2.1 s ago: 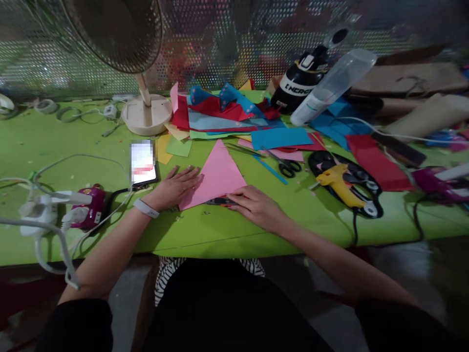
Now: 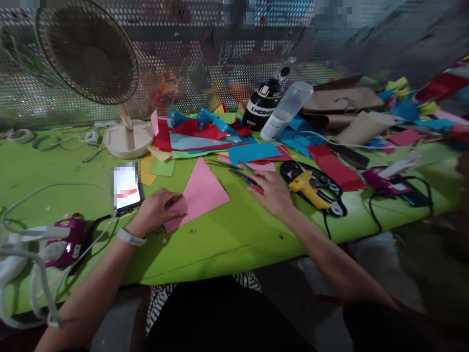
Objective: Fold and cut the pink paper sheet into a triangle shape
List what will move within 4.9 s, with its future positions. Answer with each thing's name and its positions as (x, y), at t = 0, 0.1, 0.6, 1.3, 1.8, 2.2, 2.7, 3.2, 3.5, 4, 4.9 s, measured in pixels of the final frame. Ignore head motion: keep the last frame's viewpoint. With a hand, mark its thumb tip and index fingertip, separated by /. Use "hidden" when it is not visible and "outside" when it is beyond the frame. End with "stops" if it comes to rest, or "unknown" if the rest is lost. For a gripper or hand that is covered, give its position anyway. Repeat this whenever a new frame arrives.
pink paper triangle: (199, 194) (200, 194) (195, 190) (199, 192) (195, 198) (202, 205) (191, 199) (191, 198) (195, 191) (190, 183) (192, 193)
orange and black utility knife: (248, 181) (269, 192) stops
pink rectangular paper strip: hidden hidden (216, 202) (372, 154) stops
left hand: (188, 213)/(182, 198) (186, 209)/(183, 201) (182, 202)/(182, 191) (192, 221)/(192, 200) (176, 197)/(178, 191) (179, 196)/(169, 180) (176, 192)/(177, 198) (173, 191)/(177, 191) (166, 188)/(167, 189) (173, 192)/(173, 192) (189, 211)/(193, 206)
right hand: (247, 186)/(245, 176) (233, 186)/(231, 174) (212, 191)/(206, 183) (216, 196)/(211, 178) (210, 200)/(202, 200) (215, 197)/(206, 203) (211, 211)/(192, 214) (211, 214)/(193, 221) (215, 203)/(204, 207) (205, 201)/(196, 191) (207, 206)/(202, 204)

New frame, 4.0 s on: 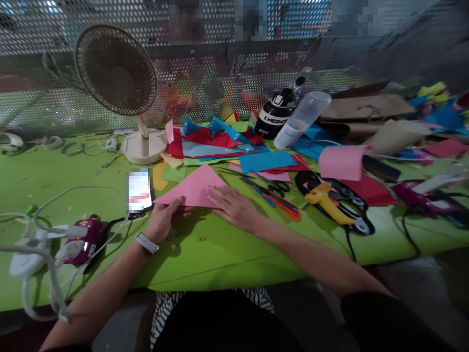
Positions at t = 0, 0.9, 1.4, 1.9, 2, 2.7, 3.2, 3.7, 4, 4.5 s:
pink paper triangle: (202, 190) (203, 199) (207, 199) stops
left hand: (185, 197)/(185, 197) (200, 218)/(204, 213) (198, 210)/(196, 213) (190, 209)/(186, 215) (189, 210)/(184, 216) (185, 209)/(186, 207) (215, 232)/(215, 206) stops
right hand: (216, 208)/(207, 198) (218, 214)/(213, 211) (220, 210)/(226, 213) (221, 209)/(228, 211) (221, 210)/(228, 212) (223, 209)/(232, 211) (225, 209)/(233, 212) (225, 209)/(230, 212) (238, 208)/(245, 210) (248, 195)/(252, 197)

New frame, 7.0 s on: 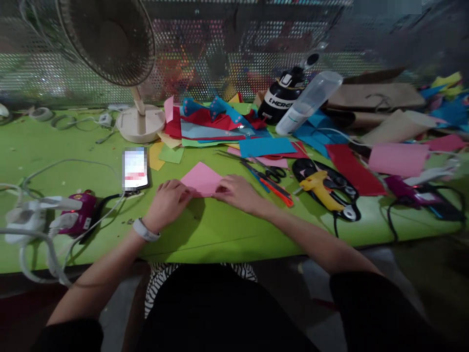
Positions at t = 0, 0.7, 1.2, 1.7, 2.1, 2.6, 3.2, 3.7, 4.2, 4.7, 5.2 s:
left hand: (192, 195)/(190, 193) (194, 190)/(193, 195) (173, 193)/(172, 198) (177, 201)/(188, 189) (208, 215)/(200, 189) (210, 219)/(200, 188) (209, 220)/(205, 189) (235, 225)/(218, 188) (218, 202)/(214, 193) (197, 190)/(195, 195) (173, 189)/(169, 194)
right hand: (212, 196)/(218, 193) (208, 194)/(218, 195) (208, 194)/(218, 195) (208, 195)/(218, 195) (209, 196)/(218, 195) (210, 196)/(218, 195) (212, 192)/(225, 194) (216, 189)/(228, 193) (222, 197)/(226, 198) stops

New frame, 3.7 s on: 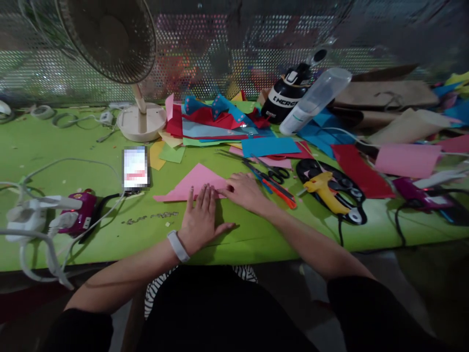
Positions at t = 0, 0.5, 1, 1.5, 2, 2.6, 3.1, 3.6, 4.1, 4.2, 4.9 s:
left hand: (236, 226)/(219, 188) (218, 203)/(214, 194) (197, 190)/(195, 195) (174, 189)/(169, 194) (171, 188)/(161, 195) (170, 188)/(159, 193) (165, 193)/(185, 178) (211, 213)/(204, 183) (203, 202)/(201, 189) (200, 198)/(201, 191) (216, 200)/(221, 185)
right hand: (217, 189)/(229, 194) (223, 198)/(227, 198) (223, 198)/(227, 198) (223, 198)/(228, 199) (223, 198)/(228, 199) (223, 198)/(228, 199) (224, 198)/(228, 199) (224, 199)/(228, 200) (228, 195)/(233, 197) (230, 191)/(235, 193) (227, 170)/(228, 155)

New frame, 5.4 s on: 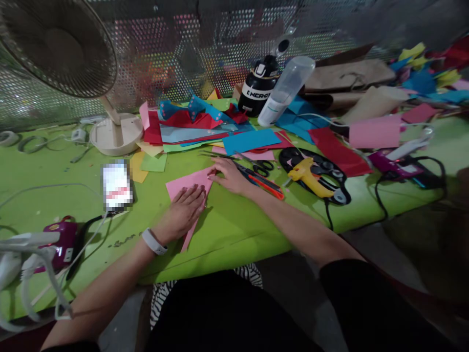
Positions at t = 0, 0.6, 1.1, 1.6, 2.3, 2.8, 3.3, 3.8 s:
pink paper triangle: (191, 192) (192, 193) (192, 192) (192, 196) (192, 195) (181, 193) (187, 192) (190, 192)
left hand: (205, 209)/(209, 192) (203, 213)/(208, 199) (204, 238)/(207, 197) (196, 259)/(203, 209) (189, 254)/(198, 217) (171, 224)/(179, 207) (180, 214)/(190, 205) (182, 212)/(187, 207)
right hand: (209, 177)/(207, 174) (208, 177)/(207, 168) (209, 178)/(207, 167) (203, 186)/(205, 169) (215, 176)/(208, 165) (213, 194)/(206, 188) (215, 193)/(216, 194) (205, 205)/(203, 205)

